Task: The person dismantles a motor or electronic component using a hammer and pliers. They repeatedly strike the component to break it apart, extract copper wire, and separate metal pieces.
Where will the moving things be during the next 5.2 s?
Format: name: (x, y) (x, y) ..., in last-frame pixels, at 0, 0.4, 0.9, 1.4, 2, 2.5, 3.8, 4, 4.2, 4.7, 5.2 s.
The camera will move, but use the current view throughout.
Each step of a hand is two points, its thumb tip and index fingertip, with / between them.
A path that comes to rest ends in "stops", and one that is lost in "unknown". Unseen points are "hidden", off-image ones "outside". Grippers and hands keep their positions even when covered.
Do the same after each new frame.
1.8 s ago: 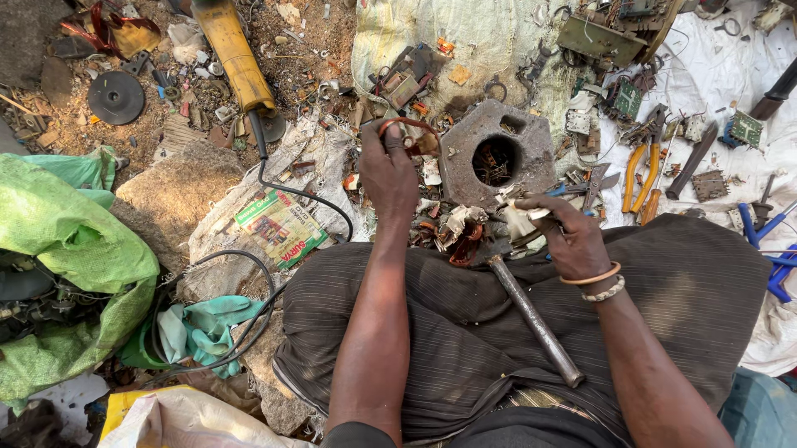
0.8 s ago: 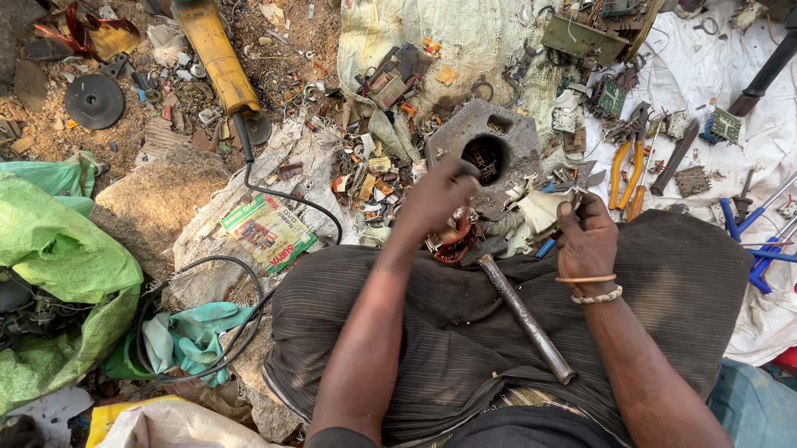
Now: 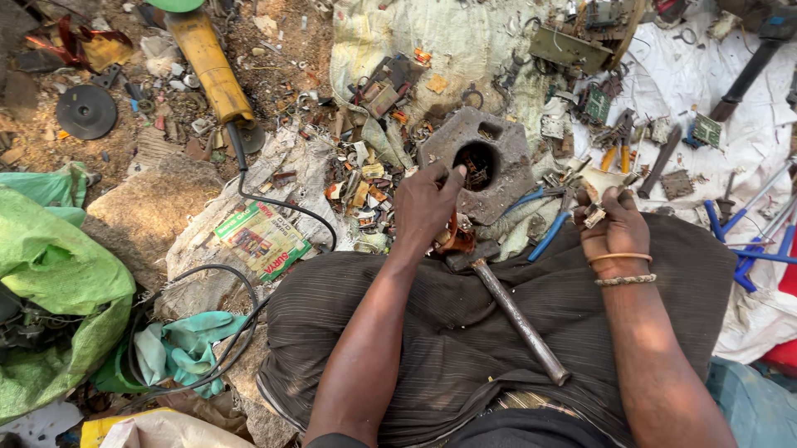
white plastic yoke cone: (600, 192) (534, 242) hidden hidden hidden hidden hidden hidden hidden hidden hidden
white plastic yoke cone with terminals: (435, 237) (435, 237) (435, 237) (435, 237) (435, 237) (435, 237) (435, 237) (435, 237) (433, 239) (457, 214) (473, 177)
copper wire coil: hidden hidden hidden (477, 201) outside hidden hidden hidden hidden hidden hidden
copper wire winding: (441, 251) (441, 251) (441, 251) (441, 251) (441, 251) (441, 251) outside hidden hidden hidden hidden
left hand: (458, 170)/(446, 192) (456, 161)/(437, 181) (430, 152)/(422, 155) (481, 192)/(480, 177) outside (419, 214)/(408, 213) outside (262, 269)/(264, 253) (432, 230)/(411, 218) (448, 223)/(435, 199) (443, 184)/(446, 160)
right hand: (612, 186)/(608, 176) (557, 231)/(549, 220) outside (486, 212)/(483, 189) (496, 233)/(488, 226) (530, 252)/(523, 242) (501, 248)/(495, 241) (505, 246)/(500, 238) (508, 252)/(503, 243) (495, 246)/(500, 226) (466, 229)/(467, 206)

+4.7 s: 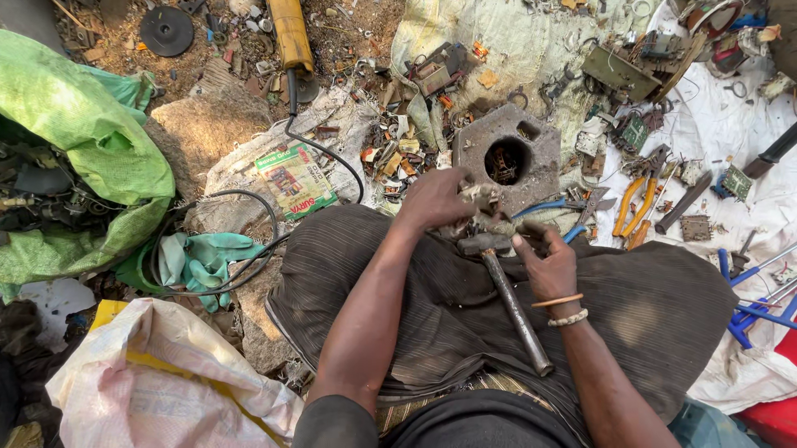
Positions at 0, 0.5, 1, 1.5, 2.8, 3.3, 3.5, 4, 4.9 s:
white plastic yoke cone with terminals: (484, 207) (508, 169) (509, 181) (487, 176) (548, 278) hidden hidden hidden hidden
left hand: (474, 210)/(468, 186) (481, 163)/(488, 146) (492, 162)/(482, 150) (482, 148)/(489, 161) (455, 109)/(458, 118) (456, 111)/(452, 117) (458, 115)/(453, 119) (452, 120)/(449, 123) (529, 222)/(536, 167)
right hand: (514, 242)/(522, 227) (491, 215)/(496, 197) (514, 205)/(517, 189) (514, 213)/(515, 199) (549, 258)/(538, 249) (523, 216)/(516, 190) (508, 258)/(504, 246) (547, 239)/(563, 231) (558, 218)/(553, 210)

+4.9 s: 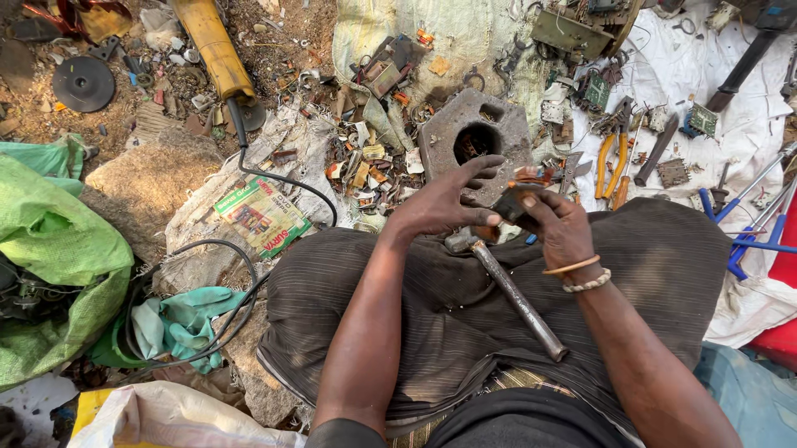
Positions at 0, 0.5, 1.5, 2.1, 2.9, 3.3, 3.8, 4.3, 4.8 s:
small transformer with orange coil: (521, 197) (399, 118) (405, 115) (409, 117) (410, 118) (408, 113) (407, 108) (410, 105) (413, 104)
left hand: (501, 218)/(497, 158) (409, 118)/(407, 120) (412, 112)/(406, 120) (416, 113)/(409, 119) (417, 113)/(409, 123) (415, 111)/(407, 120) (414, 104)/(405, 112) (419, 101)/(411, 108) (421, 98)/(411, 106)
right hand: (529, 203)/(522, 195) (489, 161)/(499, 157) (482, 156)/(488, 160) (548, 119)/(556, 116) (510, 161)/(503, 157) (541, 153)/(526, 129) (491, 141)/(493, 143) (502, 134)/(504, 145) (477, 156)/(486, 157)

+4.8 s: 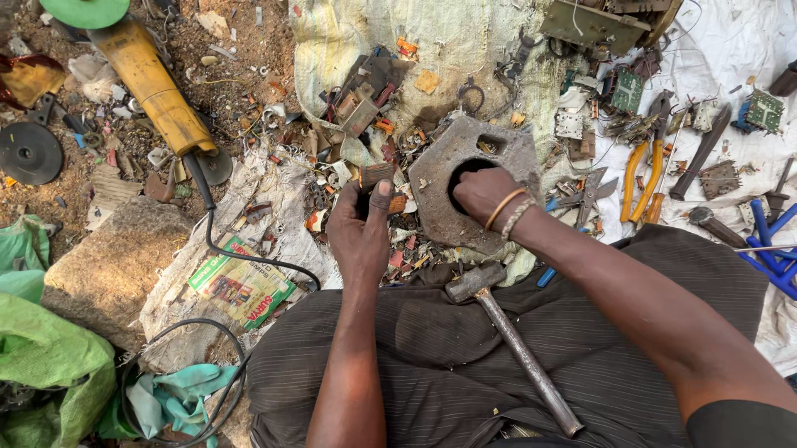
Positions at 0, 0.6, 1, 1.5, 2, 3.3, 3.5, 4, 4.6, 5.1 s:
small transformer with orange coil: (380, 183) (375, 189) (356, 194) (367, 178) (375, 189) (454, 235) (447, 237) (451, 235) (452, 246) (444, 252)
left hand: (386, 183)/(379, 179) (384, 187)/(378, 187) (377, 183)/(341, 183) (382, 186)/(372, 176) (384, 190)/(381, 188) (440, 226)/(455, 210) (425, 223)/(442, 207) (434, 229)/(453, 223) (452, 222)/(448, 227) (437, 222)/(448, 225)
right hand: (465, 194)/(475, 195) (504, 222)/(510, 217) (640, 185)/(646, 182) (500, 248)/(468, 242) (575, 289)/(480, 280) (484, 239)/(480, 215) (470, 235)/(473, 217) (455, 260)/(459, 243) (458, 271)/(468, 259) (457, 277)/(477, 273)

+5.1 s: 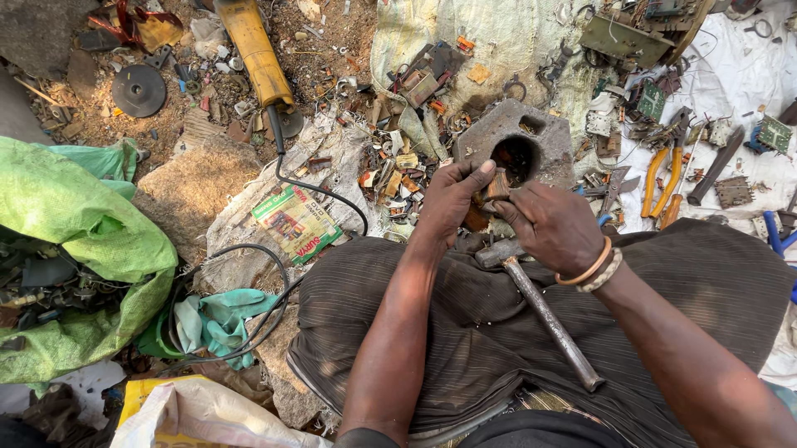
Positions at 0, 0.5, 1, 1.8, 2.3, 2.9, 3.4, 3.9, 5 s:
small transformer with orange coil: (491, 192) (460, 173) (511, 183) (511, 190) (527, 209) (507, 222) (515, 201) (519, 211) (510, 201)
broken ferrite core piece: hidden hidden hidden (484, 180) (250, 181) hidden hidden hidden hidden
left hand: (490, 160)/(497, 169) (454, 159)/(460, 154) (497, 186)/(502, 173) (480, 172)/(482, 164) (255, 190)/(240, 176) (499, 207)/(487, 184) (505, 211)/(498, 204) (505, 209)/(506, 200) (505, 216)/(509, 173)
right hand: (501, 212)/(519, 217) (529, 217)/(535, 192) (529, 184)/(517, 174) (518, 198)/(515, 169) (534, 216)/(529, 190) (521, 223)/(520, 207) (524, 212)/(527, 201) (521, 220)/(516, 223) (531, 205)/(518, 190)

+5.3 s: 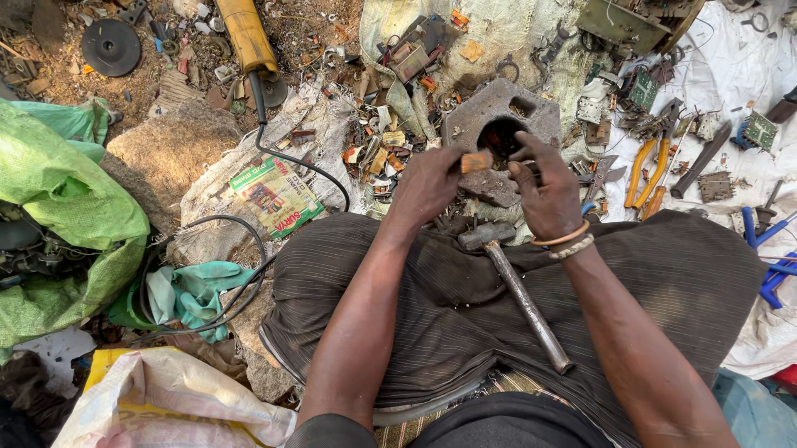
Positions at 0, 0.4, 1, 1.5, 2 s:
steel-handled hammer: (519, 294) (517, 291) (520, 298) (502, 228) (515, 213)
left hand: (459, 168)/(465, 163) (457, 157)/(454, 157) (441, 161)/(450, 145) (430, 161)/(445, 127) (431, 155)/(443, 125)
right hand: (515, 166)/(518, 141) (503, 311)/(518, 269) (500, 270)/(502, 249) (486, 213)/(510, 172) (498, 203)/(514, 163)

